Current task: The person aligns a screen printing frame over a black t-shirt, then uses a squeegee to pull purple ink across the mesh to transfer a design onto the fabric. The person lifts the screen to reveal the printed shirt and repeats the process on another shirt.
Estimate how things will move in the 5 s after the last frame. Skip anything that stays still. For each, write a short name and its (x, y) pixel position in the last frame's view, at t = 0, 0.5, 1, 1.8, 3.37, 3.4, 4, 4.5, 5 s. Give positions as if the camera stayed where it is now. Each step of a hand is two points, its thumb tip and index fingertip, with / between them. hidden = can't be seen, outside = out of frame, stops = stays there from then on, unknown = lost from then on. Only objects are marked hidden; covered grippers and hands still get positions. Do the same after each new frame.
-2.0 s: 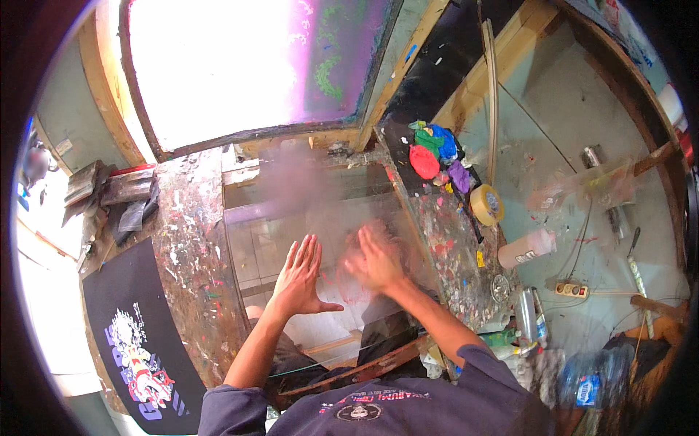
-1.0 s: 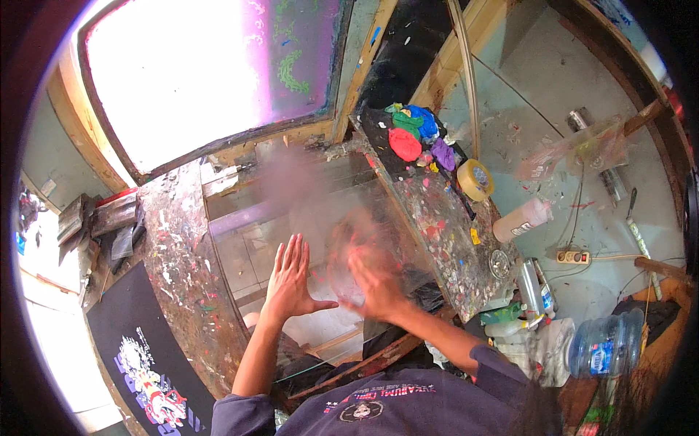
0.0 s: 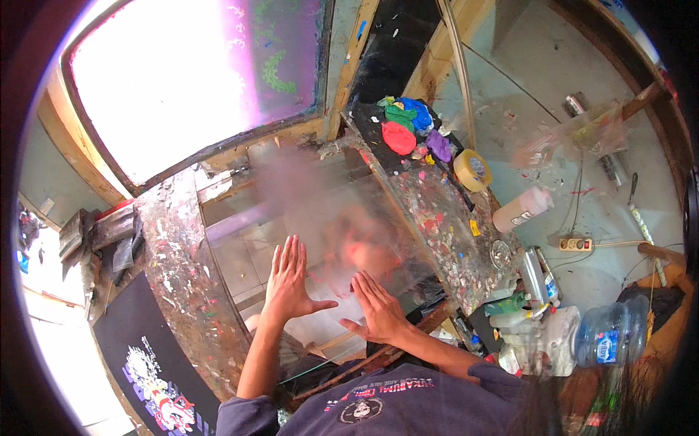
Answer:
black cloth strip: (462, 192) (462, 192) (462, 192) (462, 192) (421, 168) (414, 173) (365, 224) (372, 213) (367, 221)
right hand: (350, 311)/(362, 273) (382, 281)/(403, 250) (369, 296)/(388, 260) (348, 241)/(370, 210) (435, 132)/(438, 137) (429, 135)/(433, 140) (354, 242)/(363, 202) (365, 226)/(371, 177) (362, 219)/(378, 183)

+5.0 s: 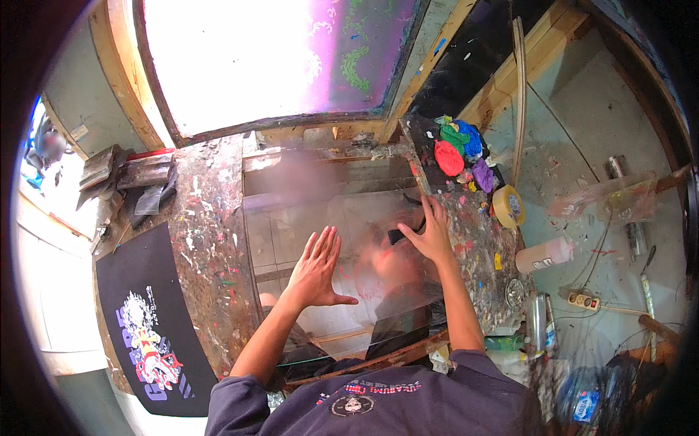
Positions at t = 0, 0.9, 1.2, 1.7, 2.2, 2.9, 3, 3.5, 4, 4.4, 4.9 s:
black cloth strip: (402, 232) (400, 228) (390, 223) (366, 235) (376, 230) (366, 263) (417, 238) (402, 265) (414, 234) (423, 209) (373, 208)
right hand: (399, 230)/(423, 199) (403, 242)/(400, 230) (380, 248)/(386, 228) (362, 266)/(370, 237) (367, 270)/(380, 235) (356, 303)/(376, 265) (388, 276)/(412, 243) (380, 308)/(406, 275) (381, 309)/(410, 270) (386, 241)/(411, 214) (354, 238)/(373, 212)

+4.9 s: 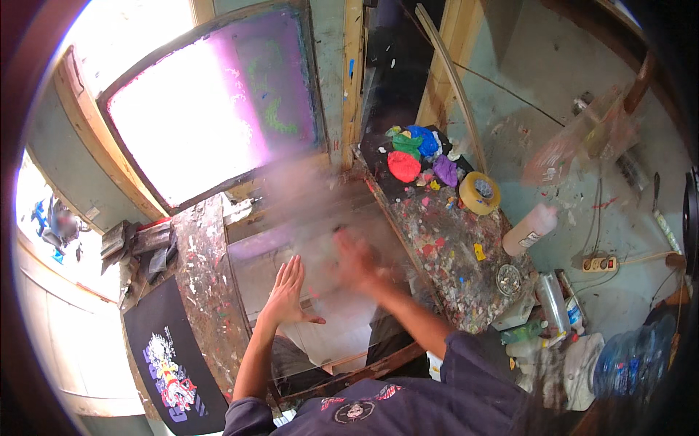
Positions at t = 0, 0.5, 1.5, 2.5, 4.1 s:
black cloth strip: (340, 231) (313, 252) (318, 301) hidden (343, 295)
right hand: (327, 262)/(342, 235) (325, 249)/(336, 223) (319, 336)/(321, 302) (360, 315)/(380, 285) (355, 301)/(348, 276)

